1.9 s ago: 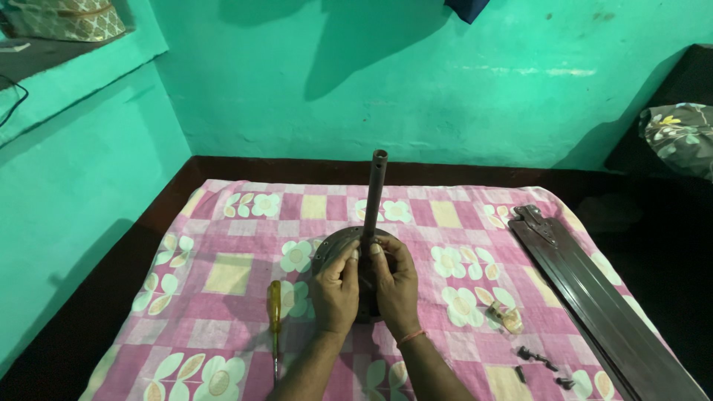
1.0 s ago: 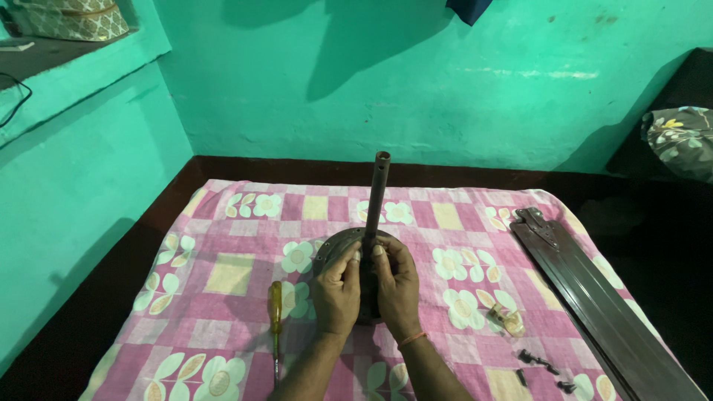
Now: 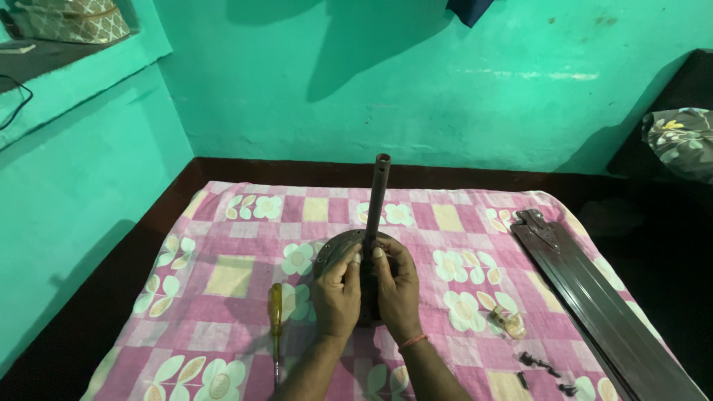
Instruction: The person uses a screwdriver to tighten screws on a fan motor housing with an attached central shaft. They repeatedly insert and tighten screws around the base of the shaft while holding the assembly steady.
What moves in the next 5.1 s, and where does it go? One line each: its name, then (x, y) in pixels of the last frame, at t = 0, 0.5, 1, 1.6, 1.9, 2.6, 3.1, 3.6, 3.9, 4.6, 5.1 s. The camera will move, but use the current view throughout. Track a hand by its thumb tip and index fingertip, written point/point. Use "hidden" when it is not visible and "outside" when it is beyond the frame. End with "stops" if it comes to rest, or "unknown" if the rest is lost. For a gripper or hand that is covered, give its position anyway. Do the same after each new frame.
left hand: (356, 256)/(358, 244) (355, 256)/(358, 244) (356, 257)/(358, 244) (354, 256)/(358, 243) (355, 257)/(357, 244) (354, 256)/(357, 243) (353, 257)/(357, 244) (354, 259)/(357, 244) (354, 259)/(357, 244) (333, 262)/(333, 246) (385, 252)/(374, 241)
right hand: (378, 252)/(375, 239) (378, 253)/(377, 239) (378, 253)/(373, 241) (379, 253)/(375, 241) (379, 251)/(372, 242) (380, 251)/(373, 242) (379, 251)/(372, 239) (379, 251)/(373, 240) (379, 251)/(375, 239) (399, 286)/(401, 265) (401, 308)/(409, 287)

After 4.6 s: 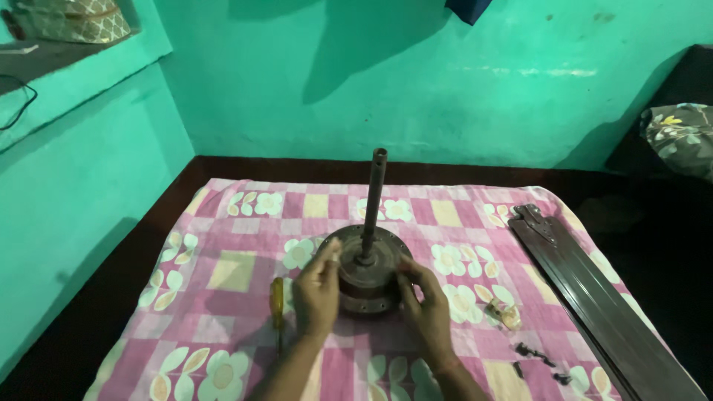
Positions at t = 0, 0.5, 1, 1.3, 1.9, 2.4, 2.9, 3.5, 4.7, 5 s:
dark fan motor housing with shaft: (365, 263) (377, 266) (380, 264) (377, 264) (374, 266) (382, 266) stops
yellow-handled screwdriver: (277, 319) (277, 319) (277, 319) (277, 319) (277, 319) (277, 319) hidden hidden (288, 327) (300, 322)
small cream plastic connector piece: (502, 313) (502, 313) (502, 313) (502, 313) (502, 313) (502, 313) (502, 313) (502, 313) (450, 295) (447, 297)
left hand: (336, 256)/(336, 240) (387, 246)/(376, 235) (389, 234)/(389, 227) (384, 219)/(389, 216) (395, 215)/(399, 210) (410, 216)/(393, 221) (395, 223)/(390, 224) (397, 221)/(391, 222) (299, 295)/(280, 289) (298, 293)/(288, 278)
right hand: (401, 279)/(403, 259) (403, 301)/(411, 281) (404, 302)/(422, 277) (404, 299)/(418, 275) (414, 279)/(421, 258) (422, 276)/(435, 267) (430, 264)/(422, 264) (424, 278)/(433, 268) (445, 309)/(448, 291) (448, 307)/(452, 292)

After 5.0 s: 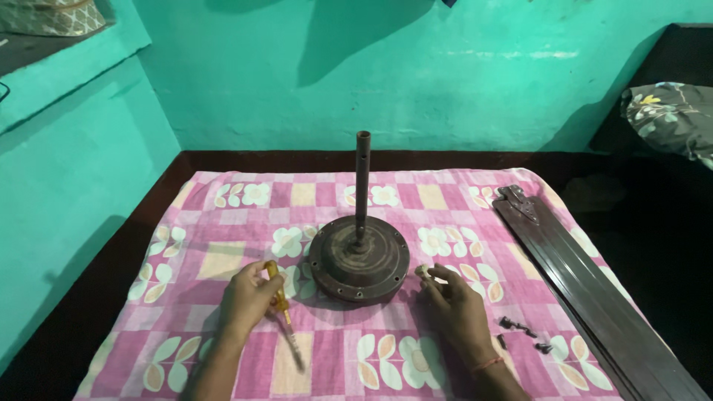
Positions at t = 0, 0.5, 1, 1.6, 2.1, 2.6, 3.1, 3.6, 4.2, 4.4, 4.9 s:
yellow-handled screwdriver: (283, 307) (336, 273) (320, 261) (291, 259) (280, 265) (279, 267) (284, 268) (284, 270) (308, 309) (317, 311) (330, 316)
small cream plastic connector piece: (428, 276) (477, 281) (483, 282) (482, 281) (383, 262) (361, 248) (363, 244) stops
left hand: (280, 279)/(269, 265) (315, 259)/(309, 246) (293, 256)/(284, 244) (264, 256)/(253, 249) (254, 265)/(241, 257) (253, 267)/(241, 258) (255, 269)/(245, 261) (256, 272)/(246, 264) (298, 335)/(292, 327) (312, 338)/(311, 324) (326, 339)/(324, 328)
right hand: (427, 285)/(431, 271) (474, 284)/(486, 270) (480, 292)/(495, 272) (481, 288)/(486, 282) (385, 273)/(395, 241) (362, 256)/(373, 226) (363, 253)/(376, 224) (364, 251)/(372, 241) stops

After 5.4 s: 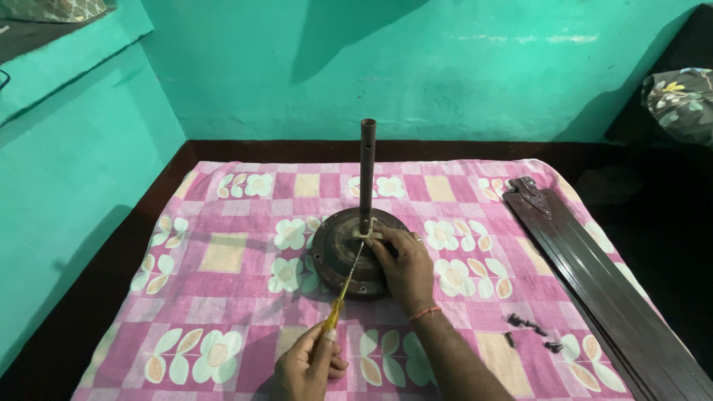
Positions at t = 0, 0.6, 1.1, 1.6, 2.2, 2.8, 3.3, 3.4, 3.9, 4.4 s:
yellow-handled screwdriver: (336, 306) (346, 307) (348, 306) (351, 306) (352, 306) (351, 306) (355, 304) stops
left hand: (330, 334)/(330, 321) (344, 335)/(347, 322) (343, 328)/(345, 309) (350, 330)/(352, 307) (356, 324)/(356, 306) (355, 321)/(352, 300) (346, 311)/(361, 302) (348, 308)/(366, 303) (357, 305)/(364, 292) (355, 304)/(361, 284)

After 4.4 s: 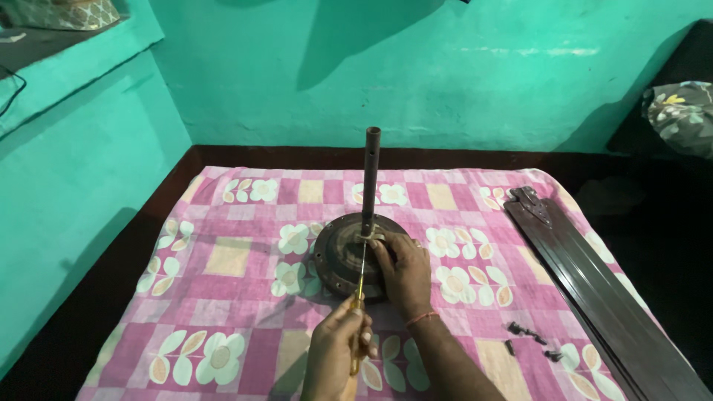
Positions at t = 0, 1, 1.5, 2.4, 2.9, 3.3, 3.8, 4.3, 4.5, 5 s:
yellow-handled screwdriver: (359, 309) (350, 306) (357, 309) (333, 343) (350, 316) stops
left hand: (357, 311)/(363, 292) (358, 303)/(352, 287) (365, 310)/(358, 295) (351, 365)/(348, 346) (346, 332)/(353, 316) (341, 328)/(350, 315) (340, 331)/(352, 319) (340, 331)/(352, 319) (341, 331)/(353, 318) (342, 327)/(358, 319)

